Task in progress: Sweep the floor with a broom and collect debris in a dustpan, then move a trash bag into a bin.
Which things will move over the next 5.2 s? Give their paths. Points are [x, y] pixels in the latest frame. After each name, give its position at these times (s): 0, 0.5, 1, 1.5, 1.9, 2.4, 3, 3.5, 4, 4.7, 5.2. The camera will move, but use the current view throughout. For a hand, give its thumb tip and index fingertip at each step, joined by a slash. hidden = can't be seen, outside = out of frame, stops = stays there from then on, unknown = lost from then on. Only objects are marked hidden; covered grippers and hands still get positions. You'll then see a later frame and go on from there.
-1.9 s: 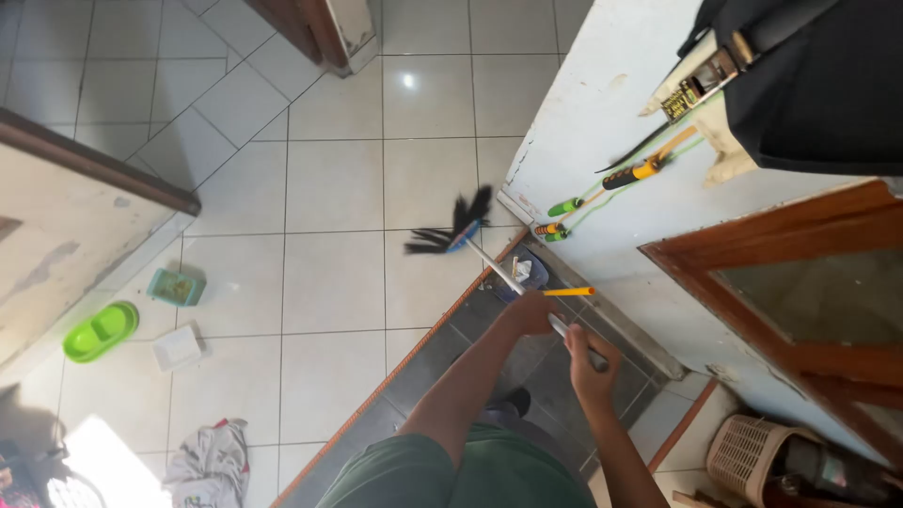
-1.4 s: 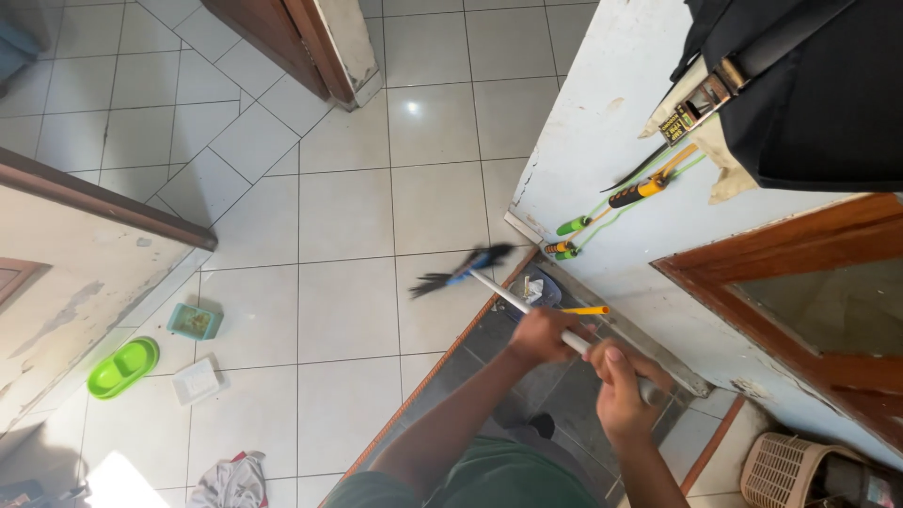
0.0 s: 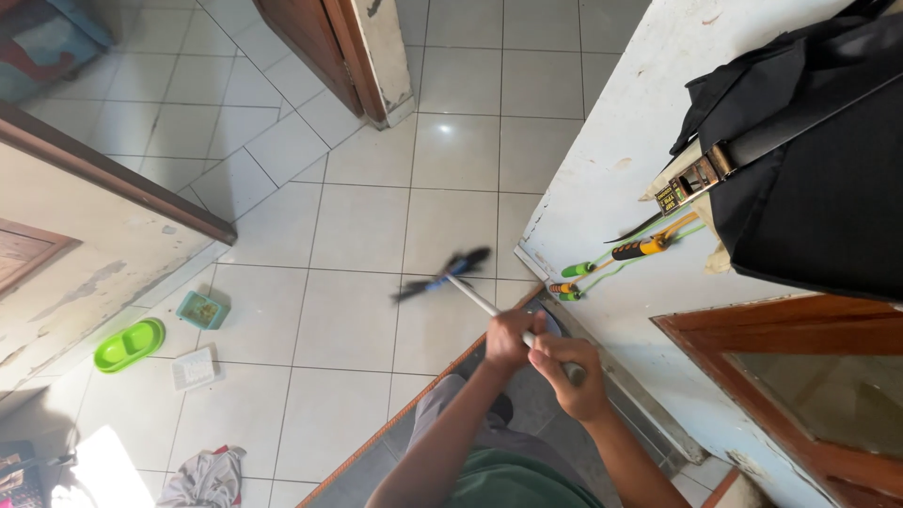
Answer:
broom with black bristles and silver handle: [477, 298] [441, 164] [464, 204] [435, 179] [421, 167] [470, 284] [418, 254] [492, 368] [476, 426] outside [251, 474]
left hand: [546, 319]/[533, 334] [482, 208]/[469, 204] [521, 253]/[511, 253] [503, 223]/[494, 227] [466, 218]/[456, 219] [539, 331]/[526, 337] [471, 299]/[460, 301] [541, 419]/[517, 415] [548, 481]/[514, 479] [283, 496]/[281, 500] [331, 470]/[327, 475]
right hand: [533, 350]/[551, 370] [441, 211]/[462, 225] [499, 233]/[493, 247] [484, 214]/[480, 222] [441, 214]/[451, 230] [527, 314]/[526, 344] [458, 318]/[461, 333] [516, 441]/[527, 469] outside outside outside

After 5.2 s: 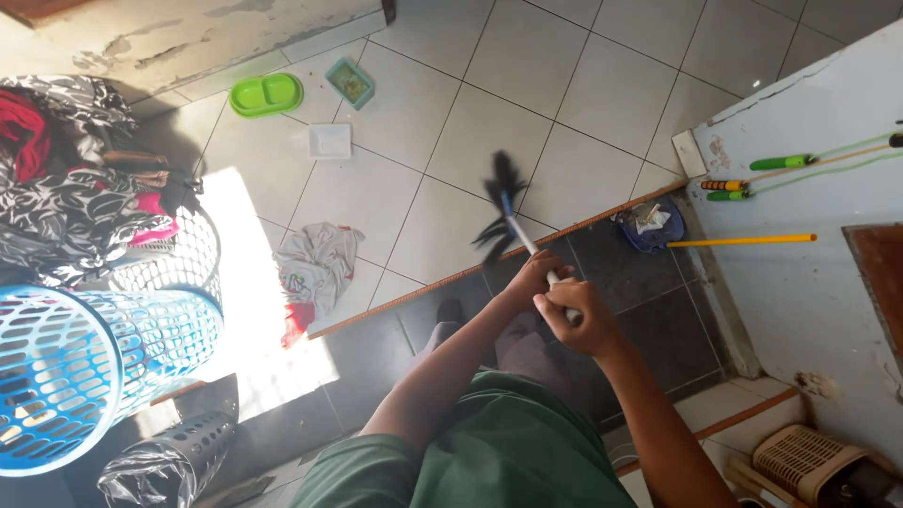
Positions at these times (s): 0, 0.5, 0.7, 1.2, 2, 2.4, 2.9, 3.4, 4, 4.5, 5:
broom with black bristles and silver handle: [523, 238] [495, 239] [414, 248] [484, 238] [791, 223] [757, 187] [659, 190] [647, 194] [636, 220] [625, 250] [588, 257]
blue dustpan with yellow handle: [660, 231] [660, 231] [660, 231] [660, 231] [660, 231] [660, 231] [678, 246] [665, 258] [665, 266] [690, 202] [703, 165]
left hand: [569, 269]/[559, 273] [569, 273]/[544, 280] [495, 257]/[483, 269] [550, 249]/[541, 257] [822, 280]/[815, 277] [774, 159]/[761, 172] [644, 145]/[634, 175] [640, 148]/[628, 173] [636, 175]/[623, 196] [629, 212]/[610, 232] [584, 227]/[560, 245]
right hand: [538, 299]/[558, 317] [545, 328]/[581, 337] [511, 287]/[517, 301] [578, 263]/[577, 275] [894, 272]/[893, 308] [853, 270]/[878, 261] [801, 267]/[809, 265] [742, 344]/[745, 354] [716, 399]/[706, 411] [719, 365]/[700, 378] [716, 352]/[698, 357]

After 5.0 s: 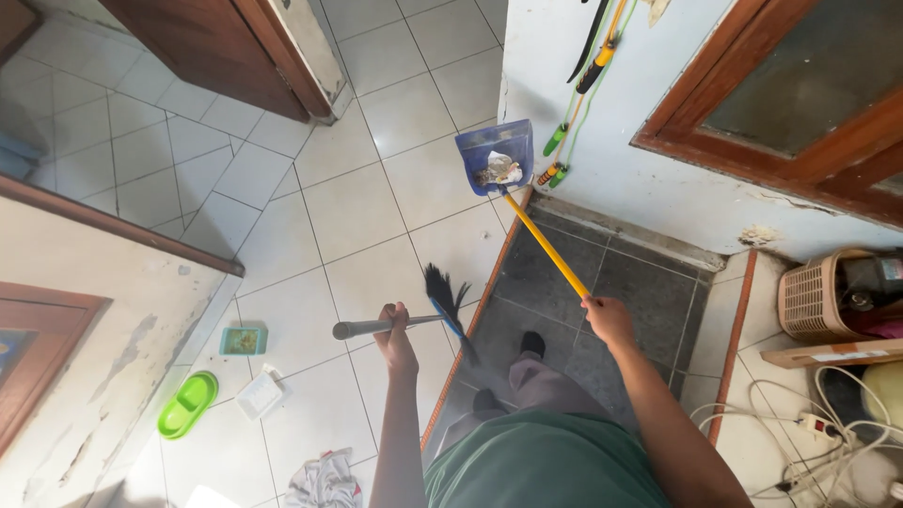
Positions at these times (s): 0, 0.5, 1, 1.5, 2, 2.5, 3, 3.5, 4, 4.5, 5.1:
broom with black bristles and silver handle: [422, 319] [416, 323] [434, 310] [450, 297] [468, 282] [477, 282] [468, 240] [513, 240] [444, 237] [470, 253] [384, 292]
blue dustpan with yellow handle: [501, 172] [568, 238] [573, 266] [547, 253] [546, 243] [532, 253] stops
left hand: [400, 304]/[397, 327] [405, 304]/[403, 319] [418, 299]/[420, 303] [437, 295]/[441, 303] [469, 279]/[472, 287] [503, 260]/[497, 261] [528, 256]/[522, 244] [565, 274]/[562, 267] [510, 270]/[510, 259] [527, 276]/[524, 259] [451, 294]/[443, 281]
right hand: [585, 296]/[583, 308] [624, 318]/[633, 324] [634, 295]/[642, 299] [604, 252]/[611, 252] [599, 220]/[599, 228] [584, 198]/[583, 180] [559, 241]/[563, 256] [559, 273]/[576, 287] [522, 266]/[521, 280] [523, 265]/[533, 280] [426, 308]/[450, 308]

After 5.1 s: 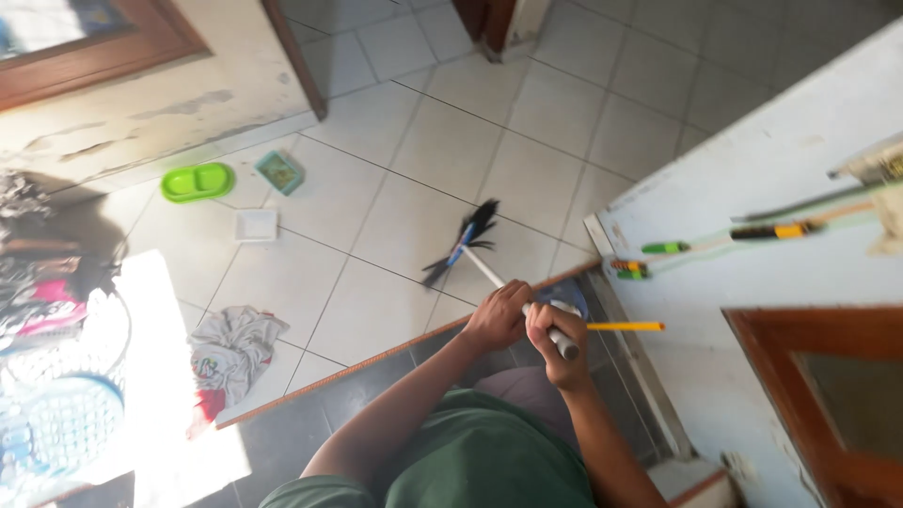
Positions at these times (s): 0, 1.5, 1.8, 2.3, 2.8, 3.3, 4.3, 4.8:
broom with black bristles and silver handle: [484, 270] [470, 179] [453, 165] [313, 78] [267, 85] [335, 109] [354, 138] [457, 225]
left hand: [528, 314]/[531, 298] [490, 221]/[494, 204] [485, 207]/[486, 197] [395, 122]/[382, 139] [314, 144]/[318, 126] [362, 153]/[371, 139] [394, 214]/[396, 204] [447, 263]/[458, 252]
right hand: [524, 322]/[542, 338] [459, 170]/[465, 186] [450, 160]/[468, 180] [345, 110]/[361, 131] [282, 104]/[289, 118] [312, 118]/[332, 131] [355, 166]/[365, 178] [400, 233]/[413, 245]

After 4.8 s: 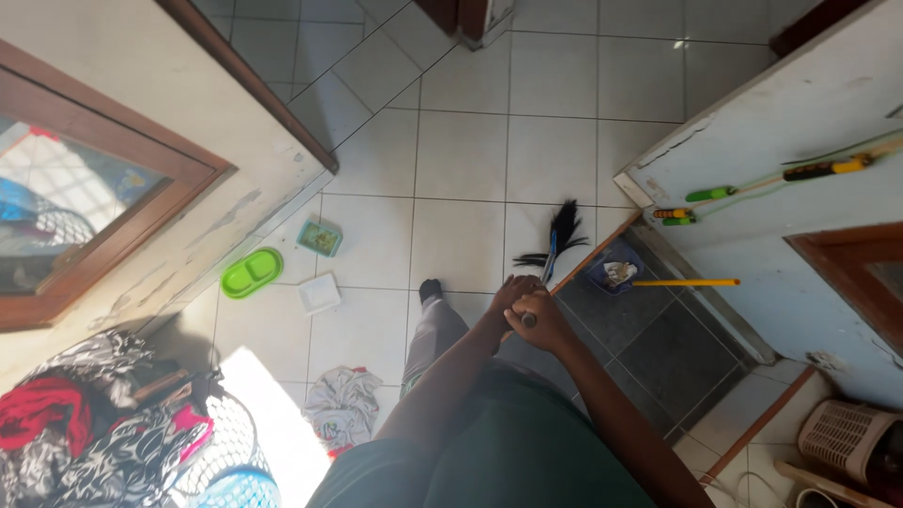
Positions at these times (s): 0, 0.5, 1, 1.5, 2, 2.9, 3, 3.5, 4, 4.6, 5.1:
broom with black bristles and silver handle: [546, 274] [444, 267] [445, 293] [584, 288] [547, 225] [541, 129] [560, 139] [631, 146] [606, 86] [692, 159] [707, 81]
left hand: [540, 306]/[545, 290] [512, 294]/[506, 285] [499, 334]/[499, 319] [581, 323]/[581, 318] [576, 277]/[562, 265] [568, 199]/[550, 197] [586, 209]/[567, 208] [613, 203]/[616, 198] [631, 164]/[621, 152] [709, 215]/[702, 212] [741, 134]/[734, 130]
right hand: [508, 313]/[525, 322] [503, 304]/[514, 316] [487, 336]/[505, 345] [548, 328]/[563, 339] [550, 271]/[575, 282] [552, 159]/[561, 173] [571, 168]/[579, 182] [604, 156]/[614, 171] [637, 130]/[653, 144] [738, 171]/[748, 190] [760, 89]/[790, 107]

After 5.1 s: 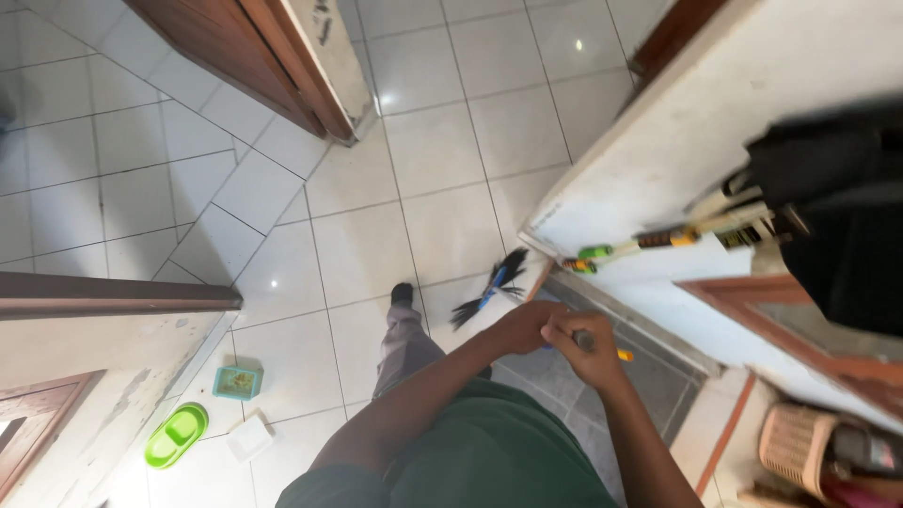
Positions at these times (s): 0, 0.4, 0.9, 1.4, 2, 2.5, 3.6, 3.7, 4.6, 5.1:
broom with black bristles and silver handle: [511, 296] [316, 177] [298, 138] [436, 168] [413, 127] [325, 96] [519, 338] [516, 352] [468, 371] [503, 396]
left hand: [562, 333]/[557, 326] [395, 197]/[384, 210] [364, 170]/[353, 179] [474, 231]/[473, 227] [450, 173]/[452, 167] [359, 144]/[350, 142] [525, 386]/[525, 378] [522, 402]/[524, 391] [478, 434]/[486, 409] [501, 446]/[499, 436]
right hand: [546, 330]/[579, 347] [359, 211]/[387, 214] [325, 168]/[337, 175] [461, 203]/[461, 211] [432, 144]/[439, 164] [335, 140]/[341, 152] [512, 381]/[523, 409] [510, 396]/[523, 425] [462, 453]/[483, 470] [459, 484]/outside

